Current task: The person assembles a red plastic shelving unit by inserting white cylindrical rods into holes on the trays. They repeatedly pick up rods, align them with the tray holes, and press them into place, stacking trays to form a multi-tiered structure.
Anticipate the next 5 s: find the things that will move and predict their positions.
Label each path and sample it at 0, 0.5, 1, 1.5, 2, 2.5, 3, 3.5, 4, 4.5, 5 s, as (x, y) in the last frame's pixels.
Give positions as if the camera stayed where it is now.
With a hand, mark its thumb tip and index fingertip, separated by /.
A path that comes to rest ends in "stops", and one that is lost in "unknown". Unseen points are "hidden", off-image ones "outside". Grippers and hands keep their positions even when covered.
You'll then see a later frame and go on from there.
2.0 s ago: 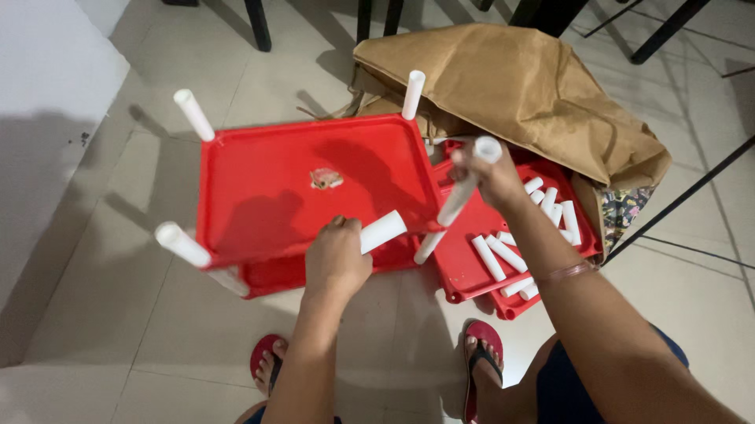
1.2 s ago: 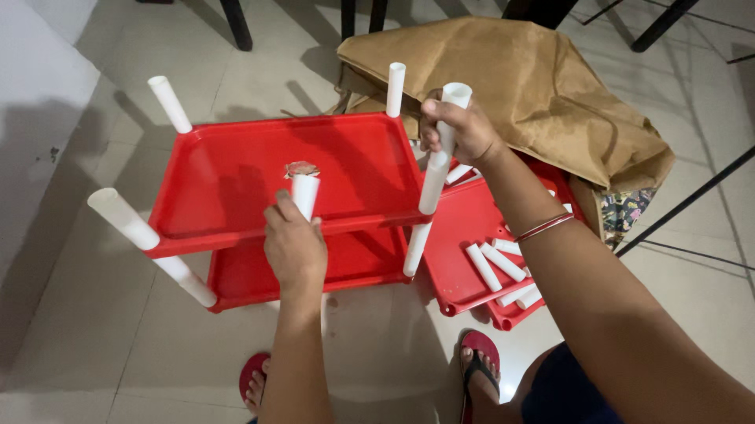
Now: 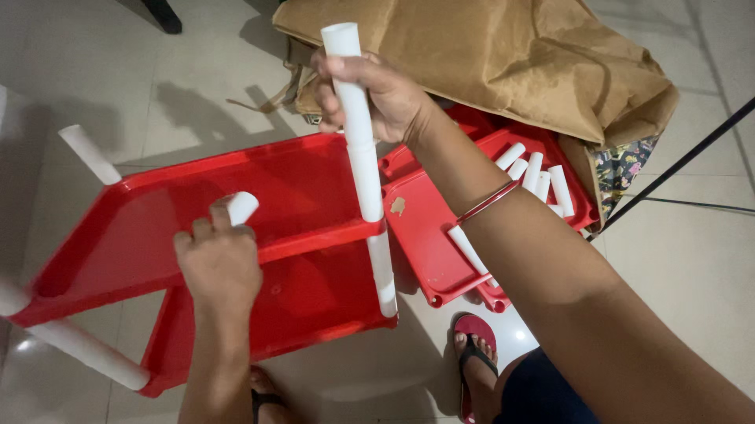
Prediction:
red plastic shelving unit: (230, 241) (231, 237) (226, 245) (231, 245) (234, 243) (235, 260) (238, 252) stops
white plastic rod: (349, 82) (354, 94) (359, 86) (369, 76) (370, 83) (369, 141) (348, 121) (335, 110) (338, 116) (327, 103) (334, 103)
white plastic rod: (236, 212) (286, 217) (286, 209) (291, 207) (294, 207) (252, 182) (301, 180) (360, 185) (360, 180) (353, 174) (355, 166)
left hand: (232, 247)/(231, 242) (275, 248)/(276, 239) (279, 239)/(280, 231) (280, 236)/(282, 229) (291, 244)/(289, 228) (278, 198)/(263, 161) (322, 188)/(306, 162) (367, 95)/(311, 87) (368, 87)/(349, 83) (349, 40)/(331, 58) (364, 66)/(343, 60)
right hand: (332, 59)/(321, 70) (325, 92)/(332, 92) (361, 148)/(366, 116) (382, 156)/(369, 141) (369, 188)/(376, 175) (363, 240)/(369, 240) (338, 217)/(346, 183) (333, 210)/(337, 188) (335, 215)/(336, 192) (327, 197)/(366, 183) (334, 206)/(356, 166)

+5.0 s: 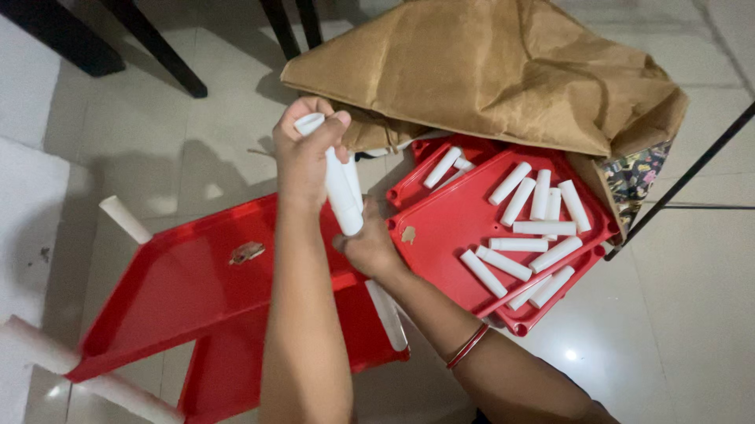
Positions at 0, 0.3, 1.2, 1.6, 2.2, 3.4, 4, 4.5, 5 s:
red plastic shelving unit: (245, 283) (246, 280) (250, 281) (248, 283) (251, 281) (217, 344) (238, 367) (248, 370) (257, 356)
white plastic rod: (320, 147) (324, 147) (322, 153) (322, 150) (329, 156) (313, 285) outside outside outside
white plastic rod: (343, 200) (351, 207) (348, 208) (342, 202) (351, 208) (357, 252) (347, 180) (317, 198) (304, 213)
left hand: (343, 113)/(324, 110) (338, 97)/(322, 116) (337, 98)/(323, 114) (342, 116)/(326, 119) (344, 115)/(331, 125) (340, 248)/(299, 230) outside/(393, 414) (345, 206)/(292, 179) (303, 194)/(289, 191)
right hand: (334, 236)/(352, 197) (322, 230)/(351, 199) (321, 235)/(349, 205) (337, 244)/(340, 213) (330, 237)/(341, 215) (369, 293)/(341, 241) (356, 209)/(343, 199) (340, 225)/(324, 190) (342, 251)/(337, 216)

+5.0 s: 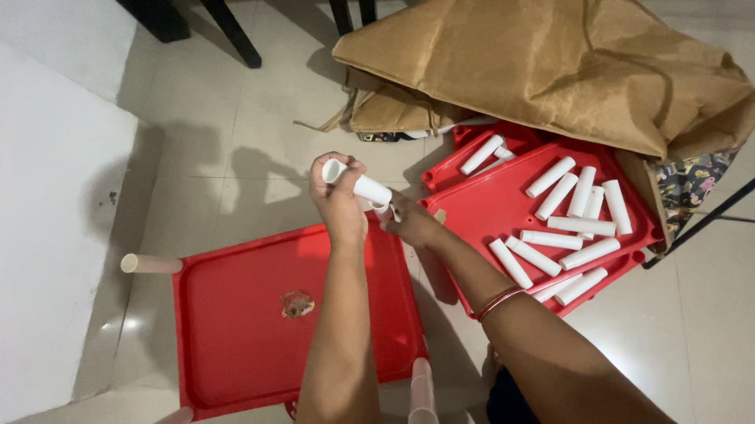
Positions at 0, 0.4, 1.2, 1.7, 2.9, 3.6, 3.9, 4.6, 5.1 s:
red plastic shelving unit: (297, 312) (296, 304) (286, 311) (277, 351) (264, 358) (270, 367) (272, 365) (295, 335) (307, 290)
white plastic rod: (356, 184) (364, 181) (296, 181) (271, 222) (276, 225) (302, 242) (295, 238) (294, 61) (294, 61)
left hand: (358, 165)/(345, 160) (387, 160)/(375, 174) (306, 151)/(296, 161) (300, 209)/(278, 207) (307, 192)/(291, 204) (342, 222)/(321, 223) (329, 219)/(310, 216) (375, 259)/(338, 214) (387, 348)/(396, 310)
right hand: (383, 225)/(382, 192) (381, 222)/(380, 194) (361, 233)/(365, 196) (358, 250)/(346, 201) (359, 244)/(352, 202) (364, 237)/(356, 199) (365, 237)/(356, 196) (382, 230)/(383, 195) (383, 207)/(390, 180)

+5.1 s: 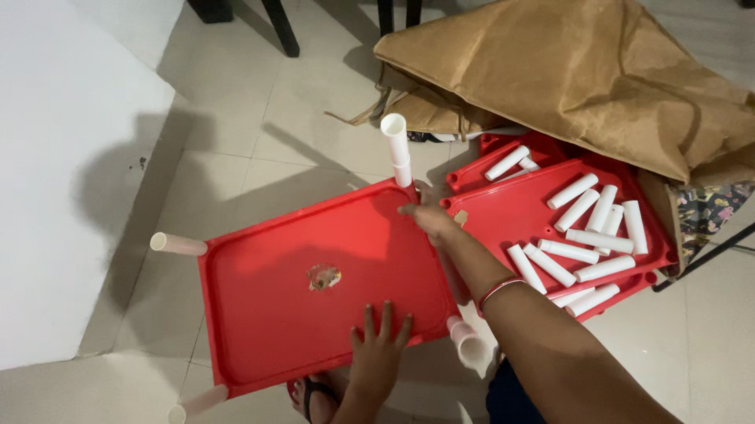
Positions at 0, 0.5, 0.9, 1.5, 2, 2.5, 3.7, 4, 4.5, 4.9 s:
red plastic shelving unit: (324, 283) (305, 241) (309, 243) (332, 228) (323, 208) (314, 209) (292, 198) (295, 198) (293, 214) (289, 228)
white plastic rod: (471, 346) (442, 208) (443, 207) (478, 190) (452, 127) (436, 110) stops
white plastic rod: (526, 270) (526, 270) (526, 270) (526, 270) (526, 270) (526, 270) (461, 275) (456, 263) (287, 312) (235, 354)
left hand: (394, 350)/(407, 312) (392, 253)/(384, 223) (443, 225)/(431, 204) (476, 191)/(461, 192) (393, 283)/(362, 230) (357, 311)/(346, 262) (241, 363)/(225, 324) (244, 348)/(230, 311) (270, 322)/(237, 291) (236, 333)/(210, 300)
right hand: (402, 210)/(411, 184) (437, 226)/(424, 209) (434, 236)/(429, 217) (421, 211)/(425, 199) (449, 184)/(463, 152) (526, 279)/(520, 271) (461, 279)/(467, 258) (460, 256)/(458, 246) (366, 236)/(371, 189) (317, 269)/(319, 239)

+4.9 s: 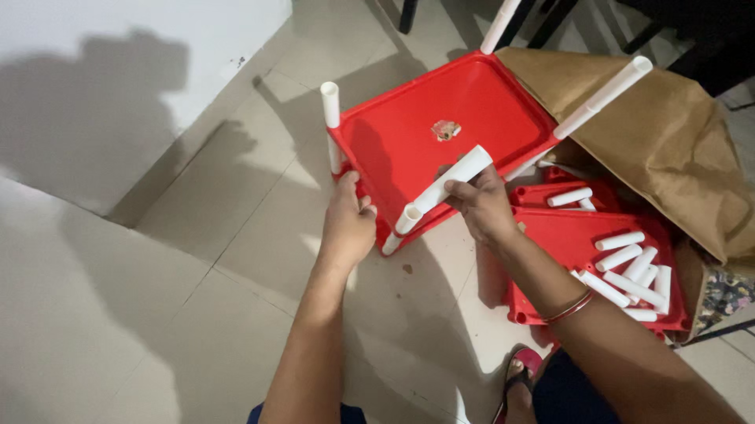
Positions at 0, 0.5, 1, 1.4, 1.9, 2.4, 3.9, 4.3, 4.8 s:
red plastic shelving unit: (442, 141) (439, 145) (442, 144) (446, 143) (449, 139) (456, 147) (472, 139) (468, 145) (462, 143)
white plastic rod: (452, 180) (422, 193) (420, 208) (428, 207) (483, 128) (416, 144) (566, 136) (518, 145) (518, 151)
left hand: (368, 204)/(355, 171) (371, 203)/(356, 168) (367, 207)/(355, 172) (401, 219)/(397, 185) (443, 176)/(432, 138) (379, 117)/(369, 121) (476, 146)/(454, 141) (458, 131)/(441, 141) (453, 160)/(440, 152)
right hand: (450, 183)/(459, 161) (421, 198)/(431, 174) (412, 213)/(422, 191) (437, 236)/(448, 227) (436, 221)/(432, 216) (422, 233)/(453, 185) (426, 244)/(433, 222) (428, 242)/(435, 227) (428, 247)/(432, 230)

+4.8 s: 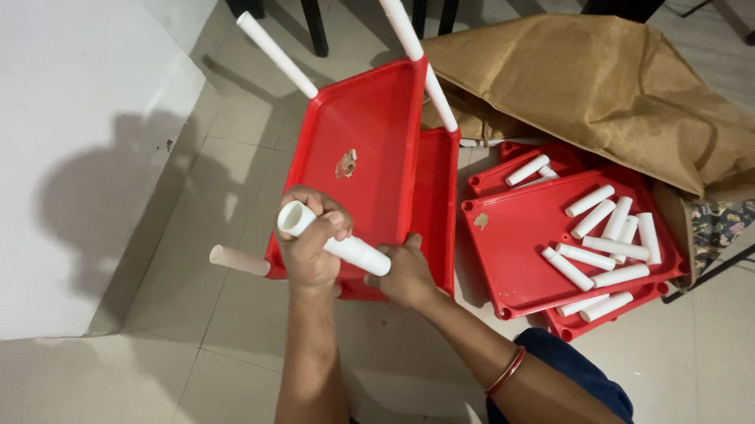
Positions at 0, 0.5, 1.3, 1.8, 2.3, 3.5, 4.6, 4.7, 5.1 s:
red plastic shelving unit: (360, 178) (360, 174) (362, 168) (374, 169) (386, 153) (376, 170) (353, 181) stops
white plastic rod: (315, 231) (331, 235) (423, 244) (466, 239) (475, 231) (473, 238) stops
white plastic rod: (567, 269) (567, 269) (567, 269) (567, 269) (567, 269) (568, 152) (282, 224) stops
left hand: (333, 212)/(315, 210) (347, 223)/(331, 221) (451, 238)/(430, 232) (482, 246)/(457, 216) (468, 256)/(461, 214) (328, 244)/(338, 234) (139, 307)/(121, 268) (135, 305)/(120, 265) (174, 287)/(120, 287)
right hand: (369, 284)/(370, 264) (365, 286)/(368, 264) (413, 277)/(408, 259) (476, 242)/(470, 214) (551, 251)/(547, 240) (547, 153)/(569, 129) (325, 223)/(324, 198) stops

